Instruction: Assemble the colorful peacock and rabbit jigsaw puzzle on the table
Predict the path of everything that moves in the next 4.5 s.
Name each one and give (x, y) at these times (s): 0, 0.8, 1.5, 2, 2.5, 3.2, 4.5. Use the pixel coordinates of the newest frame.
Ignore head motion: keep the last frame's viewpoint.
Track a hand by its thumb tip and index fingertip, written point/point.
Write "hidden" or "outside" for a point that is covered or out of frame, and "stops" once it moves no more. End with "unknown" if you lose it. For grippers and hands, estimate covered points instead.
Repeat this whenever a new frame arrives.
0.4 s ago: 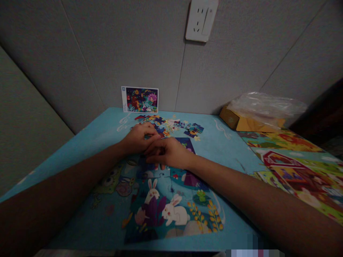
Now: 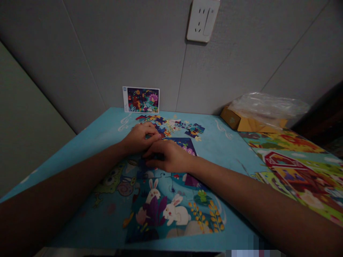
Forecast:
right hand: (147, 164)/(144, 161) (153, 163)/(145, 160) (148, 177)/(145, 162) (148, 176)/(145, 163) (150, 169)/(146, 155) (149, 171)/(147, 161) (146, 174)/(149, 159)

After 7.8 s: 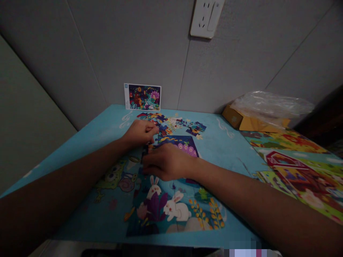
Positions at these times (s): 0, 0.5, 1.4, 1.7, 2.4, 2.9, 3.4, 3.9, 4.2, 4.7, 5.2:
navy blue puzzle piece: hidden hidden hidden hidden hidden hidden (163, 130) (162, 128) (177, 122) (179, 126) hidden
left hand: (158, 130)/(154, 138) (159, 130)/(154, 138) (153, 131)/(155, 125) (153, 130)/(152, 121) (152, 129)/(150, 121) (151, 127)/(152, 117) (150, 128)/(151, 121) (156, 134)/(158, 125) (154, 132)/(157, 125) (157, 134)/(160, 128) (158, 134)/(159, 125)
right hand: (142, 167)/(147, 168) (182, 113)/(183, 134) (180, 122)/(177, 126) (182, 130)/(175, 126) (176, 126)/(171, 125) (174, 127)/(171, 125) (163, 135)/(165, 127) (167, 133)/(163, 123) (181, 122)/(177, 118) (177, 127)/(176, 125) (165, 133)/(164, 125)

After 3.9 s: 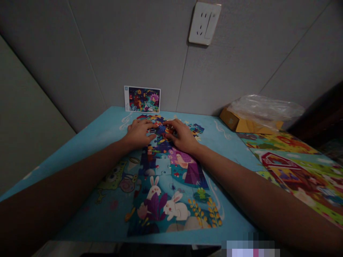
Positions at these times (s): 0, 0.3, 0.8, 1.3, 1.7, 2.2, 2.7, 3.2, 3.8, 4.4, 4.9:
navy blue puzzle piece: (162, 129) (176, 124) (178, 128) hidden hidden hidden hidden hidden hidden hidden hidden
red and purple puzzle piece: hidden (158, 125) (158, 125) (162, 129) (162, 130) (162, 130) (166, 125) (170, 128) hidden hidden hidden
left hand: (155, 135)/(157, 127) (154, 134)/(157, 127) (157, 135)/(160, 129) (158, 136)/(158, 126) (157, 136)/(160, 131) (156, 135)/(161, 128) (156, 133)/(162, 124) (154, 133)/(153, 126) (157, 127)/(159, 124) (153, 122)/(156, 119) (153, 133)/(152, 126)
right hand: (166, 134)/(162, 125) (180, 124)/(176, 120) (176, 128)/(175, 126) (164, 135)/(164, 126) (164, 135)/(164, 127) (162, 137)/(163, 126) (170, 129)/(165, 126) (175, 129)/(171, 128) (164, 132)/(161, 126) (171, 126)/(172, 128) (173, 128)/(177, 128)

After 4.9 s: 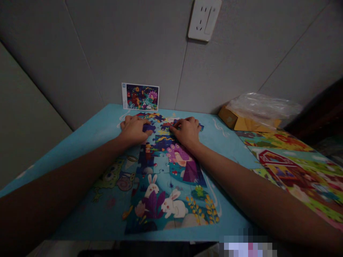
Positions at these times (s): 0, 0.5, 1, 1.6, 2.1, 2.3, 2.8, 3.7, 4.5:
dark purple puzzle piece: (149, 128) (148, 126) (162, 125) (166, 127) stops
teal patterned puzzle piece: hidden hidden hidden (186, 124) (189, 123) (185, 116) (167, 122) (156, 142) (156, 140)
left hand: (151, 131)/(150, 123) (151, 125)/(150, 119) (158, 124)/(160, 120) (160, 137)/(162, 134) (160, 137)/(161, 133) (160, 132)/(161, 125) (161, 131)/(163, 118) (158, 129)/(159, 132) (156, 129)/(161, 129)
right hand: (171, 126)/(176, 126) (162, 128)/(164, 124) (166, 123)/(167, 124) (196, 116)/(193, 113) (191, 124)/(194, 119) (183, 120)/(184, 109) (168, 122)/(169, 117) (157, 155)/(158, 152) (158, 150)/(162, 147)

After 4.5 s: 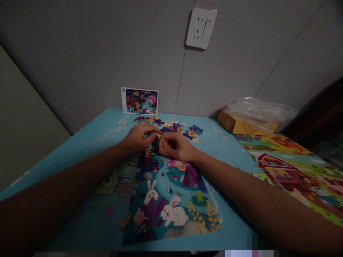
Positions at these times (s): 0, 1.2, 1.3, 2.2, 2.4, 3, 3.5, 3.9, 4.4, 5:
teal patterned puzzle piece: (156, 145) (158, 156) (160, 159) (161, 164) stops
left hand: (156, 134)/(160, 133) (153, 132)/(156, 133) (153, 132)/(156, 133) (152, 133)/(154, 135) stops
right hand: (158, 155)/(162, 152) (157, 151)/(154, 149) (158, 151)/(156, 150) outside/(248, 255) outside/(231, 246) outside/(239, 255) outside/(240, 252) outside/(235, 252) outside/(246, 256) outside/(304, 253)

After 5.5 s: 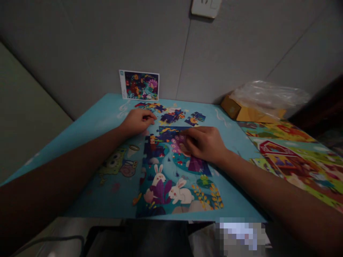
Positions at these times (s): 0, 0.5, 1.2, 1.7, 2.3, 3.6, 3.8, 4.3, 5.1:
purple puzzle piece with orange flower: hidden (141, 117) (143, 117) (142, 112) (134, 104) (140, 108) (148, 119) (153, 128) (152, 130)
left hand: (151, 121)/(155, 122) (135, 113)/(133, 106) (150, 122)/(145, 114) (143, 109)/(142, 107) (128, 100)/(130, 101) (140, 106)/(140, 109) (149, 111)/(147, 113) (153, 120)/(150, 122) (152, 123)/(149, 125)
right hand: (184, 138)/(179, 136) (198, 124)/(197, 118) (196, 124)/(192, 120) (177, 139)/(174, 128) (176, 144)/(173, 131) stops

